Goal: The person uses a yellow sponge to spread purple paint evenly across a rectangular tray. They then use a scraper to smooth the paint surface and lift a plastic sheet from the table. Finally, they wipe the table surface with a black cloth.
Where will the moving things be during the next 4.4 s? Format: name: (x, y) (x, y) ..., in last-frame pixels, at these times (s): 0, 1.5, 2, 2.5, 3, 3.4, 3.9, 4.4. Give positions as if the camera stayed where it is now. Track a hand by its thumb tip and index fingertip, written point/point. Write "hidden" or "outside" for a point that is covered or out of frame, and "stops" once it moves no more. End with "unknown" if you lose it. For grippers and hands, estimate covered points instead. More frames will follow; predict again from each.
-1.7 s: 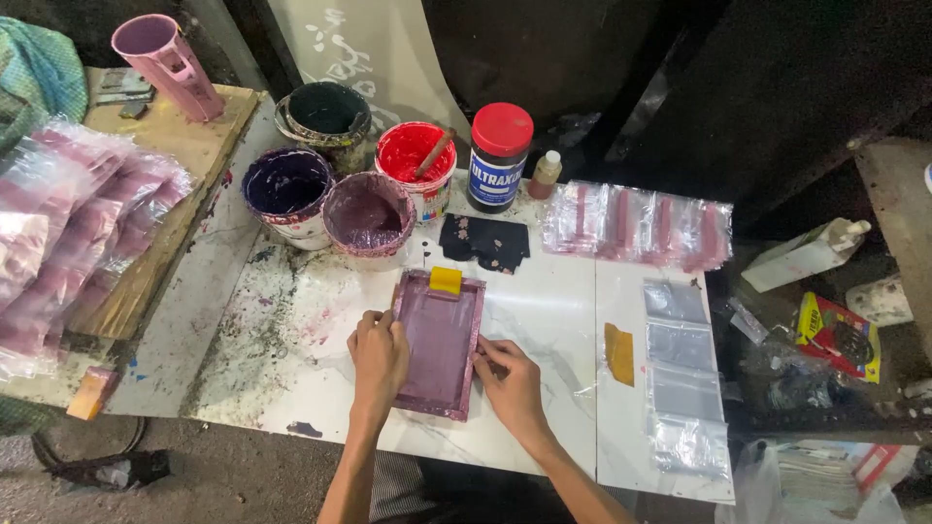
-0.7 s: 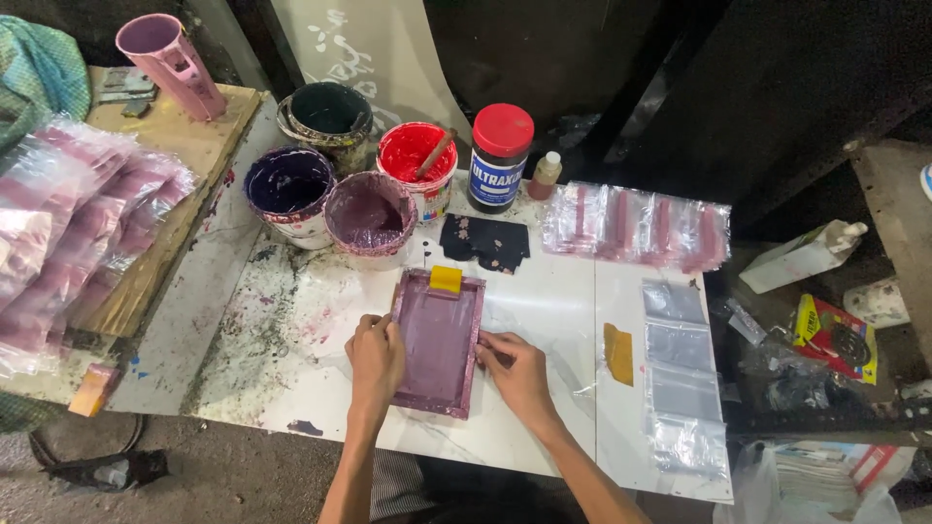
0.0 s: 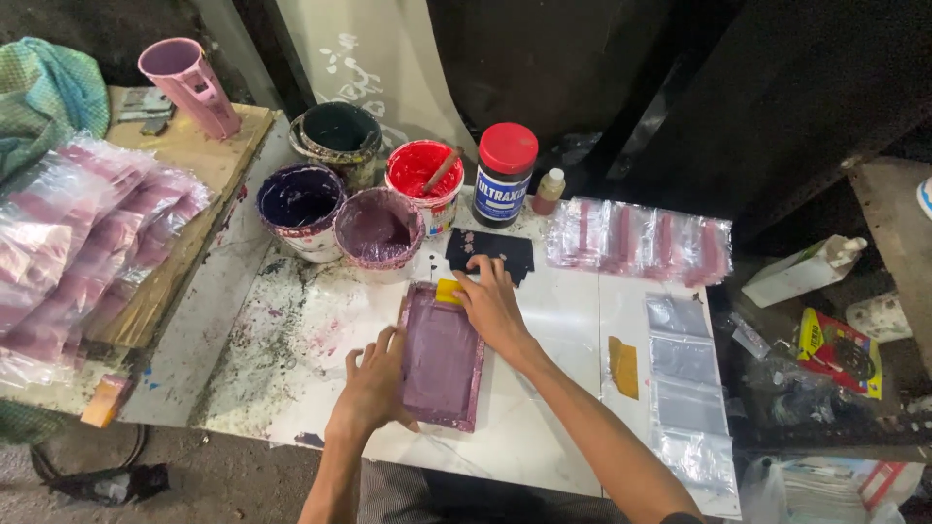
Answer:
yellow squeegee: (450, 291) (437, 329) (436, 335) (418, 376) (441, 315) (447, 315) (436, 368) (444, 315)
left hand: (420, 434)/(400, 326) (383, 382)/(411, 329) (380, 383)/(413, 325) (373, 397)/(407, 335) (384, 392)/(411, 334) (387, 417)/(406, 312) (388, 420)/(404, 302) (378, 408)/(410, 328)
right hand: (456, 292)/(455, 273) (440, 339)/(440, 334) (443, 344)/(440, 342) (428, 385)/(422, 383) (446, 322)/(444, 322) (448, 322)/(454, 321) (454, 388)/(446, 373) (451, 318)/(448, 322)

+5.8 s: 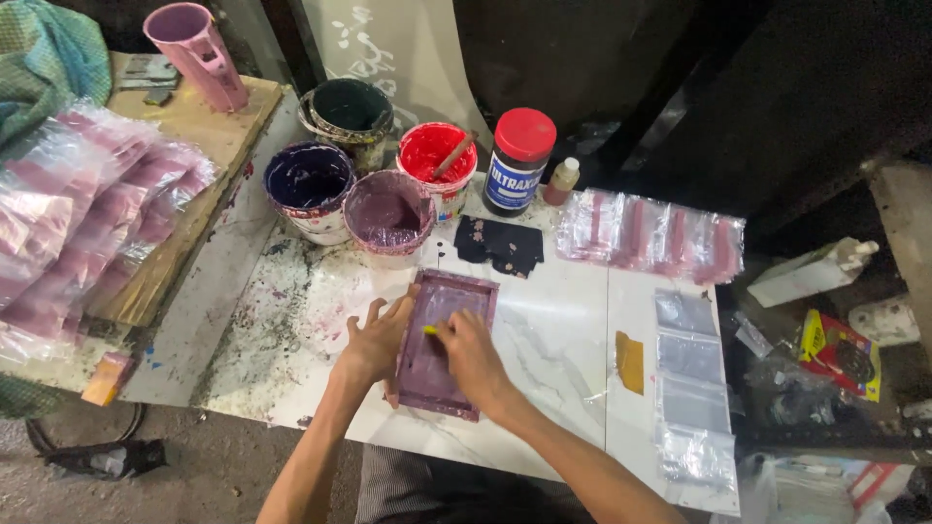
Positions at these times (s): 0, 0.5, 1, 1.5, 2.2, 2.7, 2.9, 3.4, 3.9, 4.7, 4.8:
yellow squeegee: (431, 330) (419, 396) (448, 350) (455, 290) (451, 295) (450, 298) (451, 293) (445, 319) (426, 390) (453, 279) (454, 278)
left hand: (394, 402)/(413, 287) (392, 403)/(413, 286) (383, 405)/(414, 305) (385, 405)/(416, 306) (387, 402)/(418, 301) (384, 402)/(418, 299) (384, 402)/(416, 297) (384, 403)/(416, 306) (392, 405)/(412, 285) (383, 408)/(415, 318) (384, 409)/(415, 317)
right hand: (458, 341)/(437, 323) (458, 410)/(428, 392) (450, 351)/(452, 361) (460, 292)/(455, 292) (456, 299)/(452, 296) (458, 302)/(452, 299) (460, 296)/(452, 295) (453, 326)/(449, 323) (447, 396)/(430, 385) (457, 281)/(455, 272) (458, 279)/(457, 267)

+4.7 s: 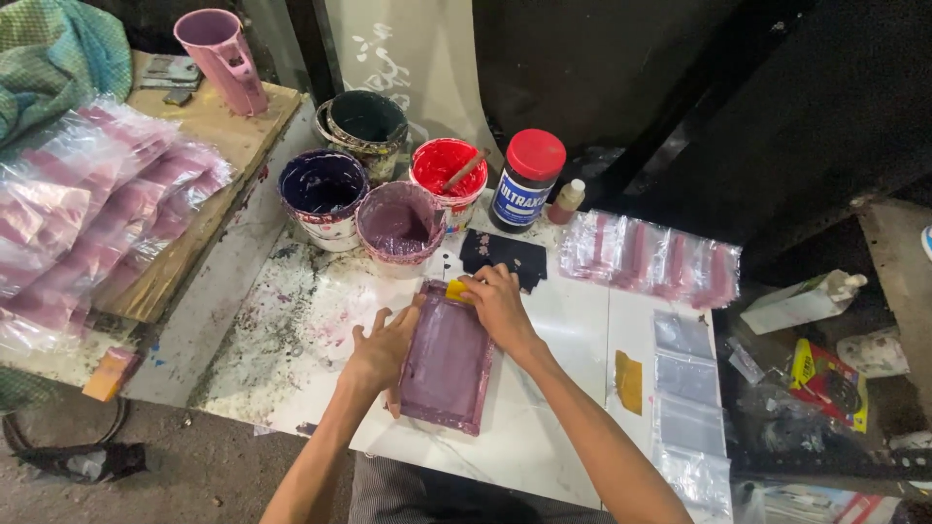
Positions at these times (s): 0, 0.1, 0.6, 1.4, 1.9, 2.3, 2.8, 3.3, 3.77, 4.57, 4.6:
left hand: (385, 416)/(419, 327) (386, 417)/(419, 325) (400, 344)/(411, 321) (411, 348)/(410, 331) stops
right hand: (461, 292)/(459, 283) (463, 290)/(462, 278) (518, 326)/(513, 316) (499, 367)/(500, 346) (498, 369)/(500, 345) (498, 369)/(500, 347) (498, 369)/(501, 345) (495, 373)/(500, 345) (495, 374)/(500, 344) (491, 380)/(500, 344) (491, 380)/(500, 344)

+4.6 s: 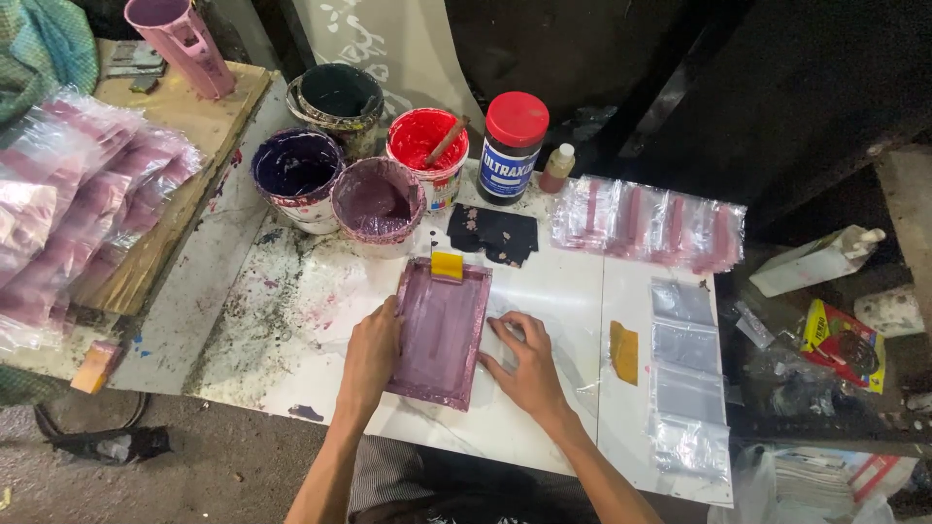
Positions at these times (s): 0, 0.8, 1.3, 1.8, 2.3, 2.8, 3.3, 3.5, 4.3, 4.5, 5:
purple rectangular screen frame (tray): (438, 333) (443, 331) (504, 299) (534, 308) (488, 334) stops
left hand: (398, 323)/(397, 308) (403, 321)/(404, 304) (451, 301)/(459, 282) (423, 297)/(429, 288) (400, 322)/(419, 316) (430, 315)/(440, 311) (417, 325)/(445, 310) (427, 320)/(445, 311) (440, 311)/(446, 318) (443, 309)/(445, 309) (464, 374)/(453, 312)
right hand: (480, 356)/(488, 319) (515, 331)/(506, 311) (536, 326)/(551, 310) (572, 335)/(585, 317) (527, 351)/(535, 334) (524, 354)/(532, 336) (521, 354)/(531, 332) (518, 353)/(530, 332) (523, 348)/(531, 329) (524, 349)/(531, 329) (541, 287)/(543, 267)

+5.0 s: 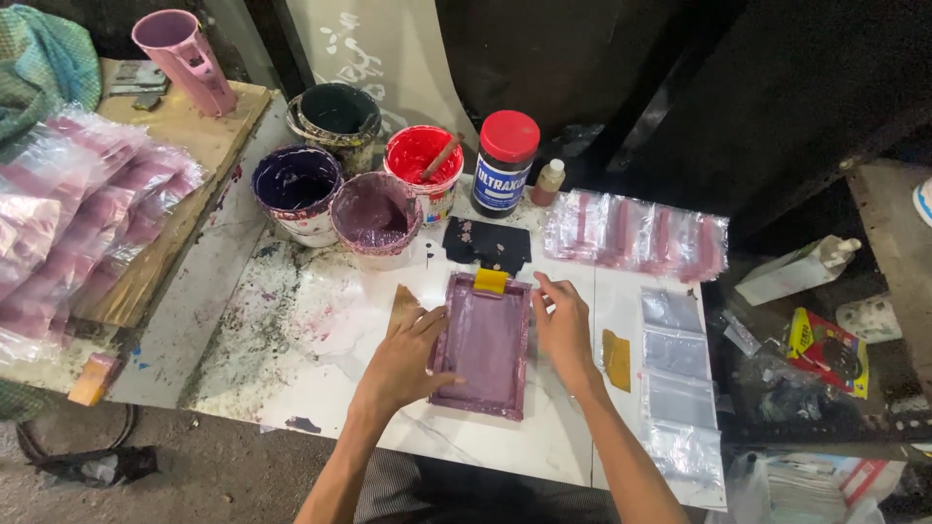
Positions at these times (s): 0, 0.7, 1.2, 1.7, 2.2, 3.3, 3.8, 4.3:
yellow squeegee: (491, 281) (491, 281) (491, 281) (491, 281) (491, 281) (476, 365) (481, 298) (470, 374)
left hand: (459, 383)/(448, 322) (435, 432)/(442, 318) (437, 431)/(446, 313) (442, 426)/(445, 315) stops
right hand: (533, 297)/(535, 277) (519, 361)/(527, 347) (515, 368)/(525, 350) (512, 373)/(525, 347) (528, 354)/(529, 342) (490, 386)/(479, 366) (490, 299)/(486, 301) (481, 387)/(471, 381)

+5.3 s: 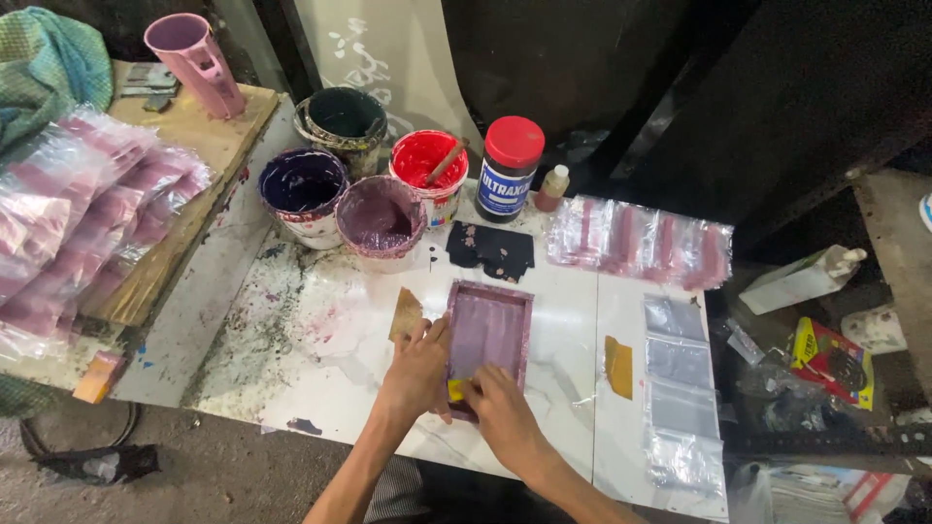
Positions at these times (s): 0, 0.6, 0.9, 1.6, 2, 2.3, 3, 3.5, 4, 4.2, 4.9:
yellow squeegee: (457, 390) (487, 311) (477, 360) (483, 305) (473, 344) (465, 400) (488, 308) (481, 341) (476, 377) (486, 318) (470, 384)
left hand: (448, 424)/(450, 326) (449, 424)/(451, 332) (448, 425)/(451, 330) (436, 415)/(450, 335) (448, 424)/(450, 336) (448, 420)/(450, 335) (448, 421)/(452, 335) (448, 424)/(451, 337) stops
right hand: (471, 401)/(466, 391) (509, 323)/(494, 307) (494, 371)/(481, 358) (488, 307)/(486, 308) (483, 354)/(477, 351) (483, 404)/(468, 396) (494, 311)/(493, 310) (487, 352)/(485, 349) (493, 389)/(481, 373) (492, 325)/(485, 323) (485, 399)/(474, 384)

